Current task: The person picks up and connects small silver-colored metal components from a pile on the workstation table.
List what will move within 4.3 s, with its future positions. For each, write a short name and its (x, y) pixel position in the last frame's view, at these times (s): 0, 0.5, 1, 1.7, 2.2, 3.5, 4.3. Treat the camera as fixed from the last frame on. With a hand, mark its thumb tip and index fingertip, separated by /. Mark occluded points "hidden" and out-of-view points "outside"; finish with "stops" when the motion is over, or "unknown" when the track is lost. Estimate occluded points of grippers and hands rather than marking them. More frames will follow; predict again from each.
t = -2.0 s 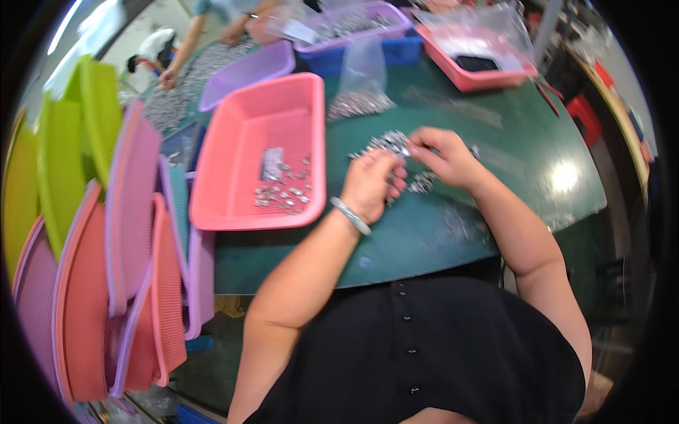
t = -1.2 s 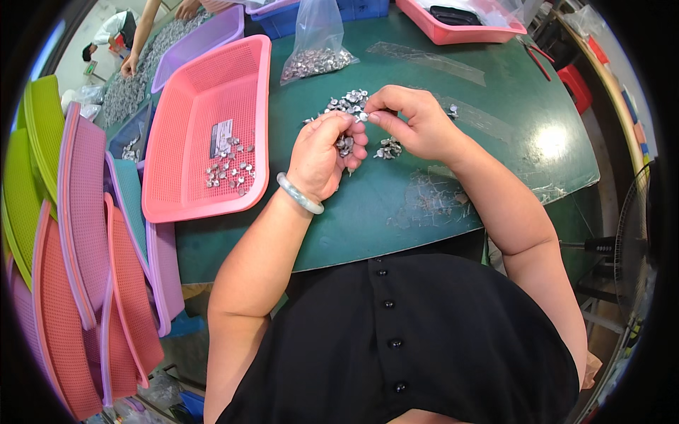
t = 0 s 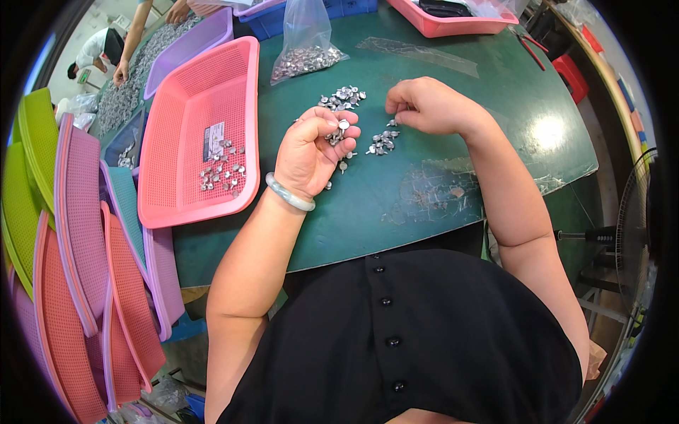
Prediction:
handful of small silver metal components: (335, 137) (342, 144) stops
small silver metal component: (392, 123) (371, 109) (363, 122) stops
left hand: (330, 120)/(334, 118) (344, 121)/(353, 122) (351, 124)/(359, 127) (353, 124)/(356, 123) (345, 119)/(356, 121) (348, 121)/(354, 121) (350, 121)/(354, 122)
right hand: (402, 114)/(396, 109) (378, 112)/(372, 103) (374, 127)/(355, 103) (373, 127)/(364, 115) stops

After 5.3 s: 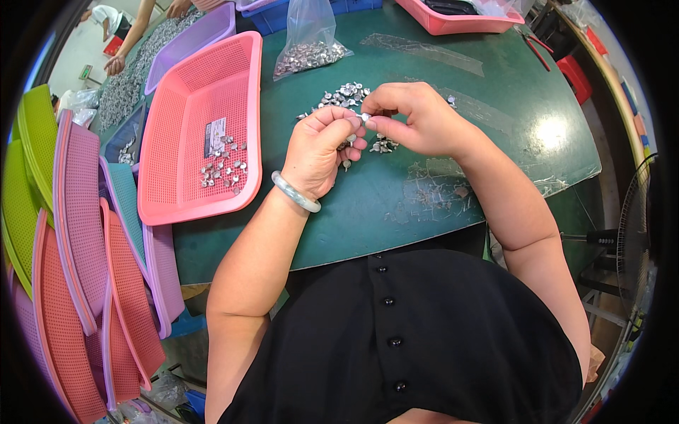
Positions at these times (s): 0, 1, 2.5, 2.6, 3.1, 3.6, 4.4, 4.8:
small silver metal component: (365, 118) (364, 122) (360, 125) (350, 113) hidden hidden hidden hidden
small silver metal component: hidden hidden hidden (374, 148) (373, 149) (366, 117) (363, 117) (361, 114)
left hand: (353, 119)/(357, 119) (357, 119)/(359, 121) (351, 116)/(357, 121) (345, 114)/(352, 119) (336, 110)/(348, 114) (343, 114)/(352, 118) (350, 118)/(359, 125) (352, 118)/(355, 121)
right hand: (375, 124)/(373, 114) (372, 126)/(371, 118) (370, 132)/(374, 123) (374, 131)/(376, 123) (384, 147)/(383, 142) (377, 115)/(376, 110) (375, 120)/(374, 113) (374, 124)/(368, 110)

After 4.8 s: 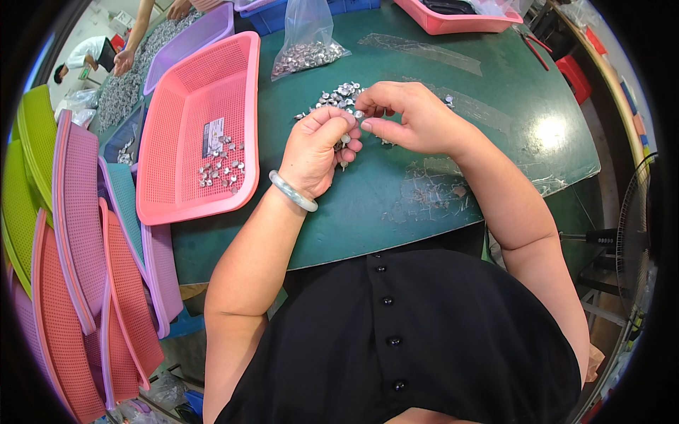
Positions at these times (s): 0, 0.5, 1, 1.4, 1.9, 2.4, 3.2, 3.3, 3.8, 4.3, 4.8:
left hand: (349, 117)/(352, 121) (339, 110)/(353, 119) (335, 110)/(343, 115) (333, 110)/(347, 113) (337, 113)/(348, 115) (351, 118)/(354, 123) (351, 117)/(355, 121) (349, 116)/(354, 120) (337, 111)/(351, 116) (337, 110)/(351, 116) (342, 116)/(352, 113)
right hand: (372, 124)/(366, 109) (372, 123)/(367, 112) (378, 118)/(375, 112) (383, 131)/(389, 123) (380, 119)/(371, 109) (371, 114)/(356, 97) (370, 119)/(367, 113) (371, 118)/(367, 110) stops

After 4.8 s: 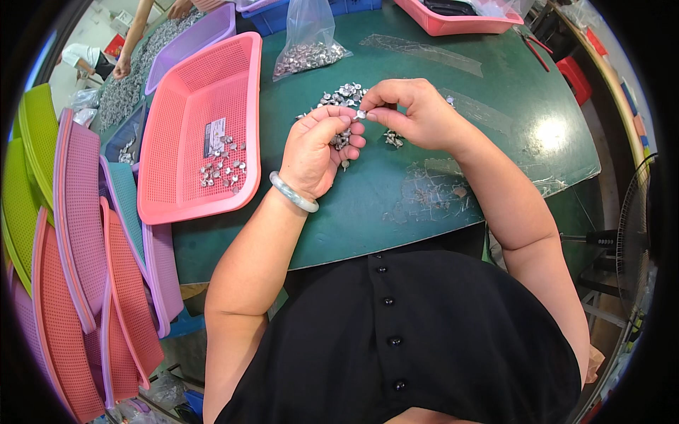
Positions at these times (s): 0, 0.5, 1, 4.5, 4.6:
right hand: (373, 116)/(369, 107) (371, 115)/(368, 107) (371, 115)/(368, 107) (372, 106)/(364, 87) (372, 108)/(363, 87)

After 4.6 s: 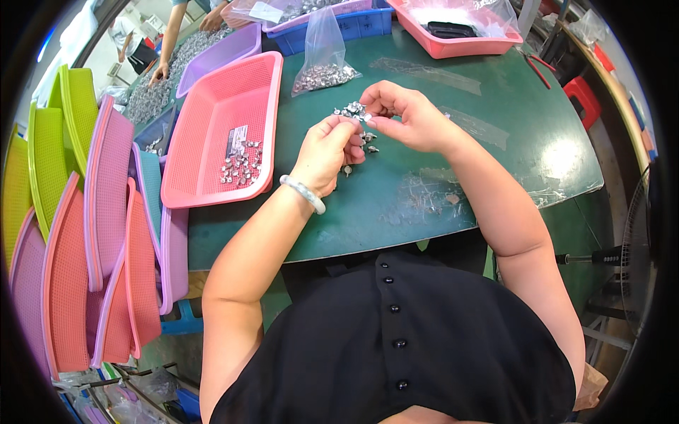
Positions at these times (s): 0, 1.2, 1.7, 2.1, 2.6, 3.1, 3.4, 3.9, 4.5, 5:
small silver metal component: (366, 118) (360, 135) (356, 130) (358, 133) (361, 134) (359, 136) (359, 135) (361, 133) (350, 130) hidden
left hand: (354, 122)/(359, 129) (353, 135)/(355, 136) (346, 132)/(349, 137) (349, 133)/(352, 139) (340, 128)/(351, 138) (349, 133)/(352, 140) (350, 133)/(353, 139) (339, 128)/(352, 134) (341, 128)/(347, 131) (345, 133)/(350, 134)
right hand: (373, 122)/(366, 104) (368, 140)/(366, 134) (369, 136)/(362, 128) (366, 141)/(362, 131) (368, 138)/(365, 132) (368, 137)/(363, 133) (369, 137)/(364, 130) (368, 139)/(364, 129) (380, 145)/(374, 137) (374, 144)/(377, 140)

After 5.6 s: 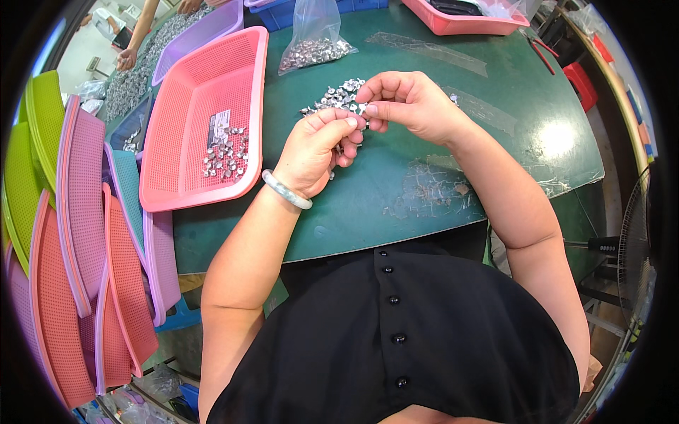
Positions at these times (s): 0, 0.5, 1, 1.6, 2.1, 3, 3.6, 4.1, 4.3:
small silver metal component: (362, 108) (360, 112) (356, 112) (359, 115) (346, 110) hidden hidden hidden hidden
left hand: (351, 121)/(359, 125) (351, 119)/(357, 122) (346, 115)/(350, 123) (351, 117)/(351, 121) (337, 110)/(341, 115) (334, 110)/(341, 110) (354, 121)/(357, 129) (347, 118)/(350, 124) (346, 116)/(352, 125)
right hand: (368, 108)/(360, 102) (368, 115)/(360, 107) (368, 116)/(357, 108) (368, 119)/(359, 115) (372, 112)/(366, 106) (368, 128)/(364, 122) (369, 129)/(369, 127) (363, 116)/(365, 125) (363, 125)/(365, 126)

